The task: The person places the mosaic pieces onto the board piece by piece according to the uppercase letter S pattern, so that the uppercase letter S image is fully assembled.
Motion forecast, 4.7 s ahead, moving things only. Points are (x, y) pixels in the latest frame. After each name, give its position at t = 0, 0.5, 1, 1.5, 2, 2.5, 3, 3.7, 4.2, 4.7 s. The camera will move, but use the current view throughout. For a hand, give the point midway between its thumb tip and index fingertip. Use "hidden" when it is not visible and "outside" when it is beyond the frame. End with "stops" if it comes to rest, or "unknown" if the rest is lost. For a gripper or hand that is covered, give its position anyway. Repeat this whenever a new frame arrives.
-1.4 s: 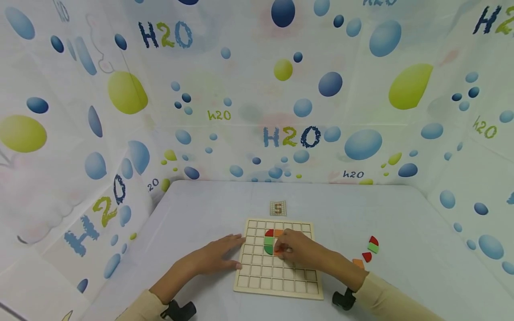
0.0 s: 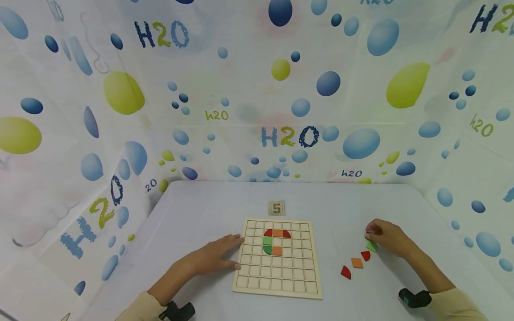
red quarter-circle tile: (370, 236) (367, 234) (364, 235) (355, 234) (327, 236) (294, 246) (286, 250) stops
right hand: (361, 235) (360, 237) (358, 238) (347, 238) (319, 240) (286, 250) (278, 254) (281, 255) (333, 234) (366, 244)

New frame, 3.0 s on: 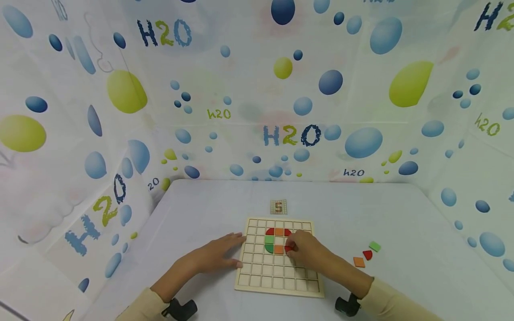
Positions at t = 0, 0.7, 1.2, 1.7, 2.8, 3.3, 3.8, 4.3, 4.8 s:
light green square tile: (375, 246) (375, 246) (375, 246) (375, 246) (373, 244) (351, 240) (310, 251) (290, 260) (287, 260)
right hand: (280, 253) (283, 254) (335, 233) (369, 244) (366, 244) (344, 241) (304, 251) (283, 262) (282, 266)

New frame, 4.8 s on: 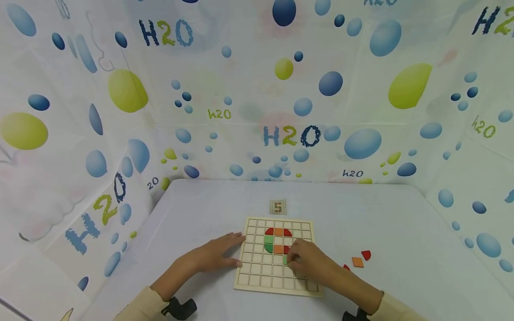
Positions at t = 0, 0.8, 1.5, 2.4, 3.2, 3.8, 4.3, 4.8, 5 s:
red quarter-circle tile: (366, 255) (366, 255) (366, 255) (366, 249) (344, 245) (300, 264) (289, 268) (287, 272) (287, 272)
right hand: (282, 265) (310, 252) (359, 253) (357, 253) (335, 249) (291, 266) (280, 273) stops

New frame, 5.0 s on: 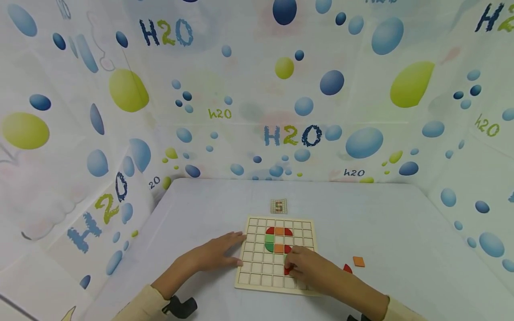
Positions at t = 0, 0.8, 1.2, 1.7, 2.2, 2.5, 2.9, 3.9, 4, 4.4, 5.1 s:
orange square tile: (359, 261) (359, 261) (359, 261) (359, 262) (358, 261) (354, 259) (335, 252) (279, 266) (279, 267) stops
right hand: (281, 274) (302, 256) (339, 244) (347, 264) (347, 261) (343, 259) (324, 253) (270, 268) (269, 270) (269, 273) (270, 275)

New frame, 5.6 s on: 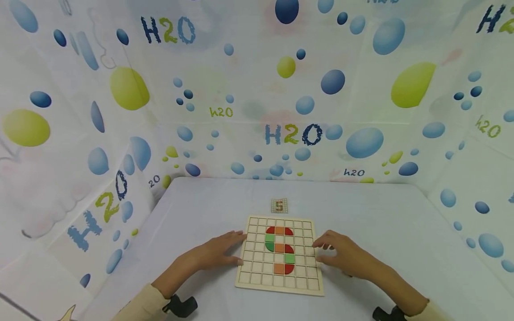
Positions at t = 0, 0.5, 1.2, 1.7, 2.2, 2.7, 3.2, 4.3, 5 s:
red quarter-circle tile: (348, 270) (348, 271) (349, 269) (343, 266) (340, 265) (323, 257) (294, 256) (268, 266) (269, 265)
right hand: (307, 255) (339, 274) (339, 272) (335, 271) (331, 270) (313, 260) (284, 260) (259, 272) (260, 270)

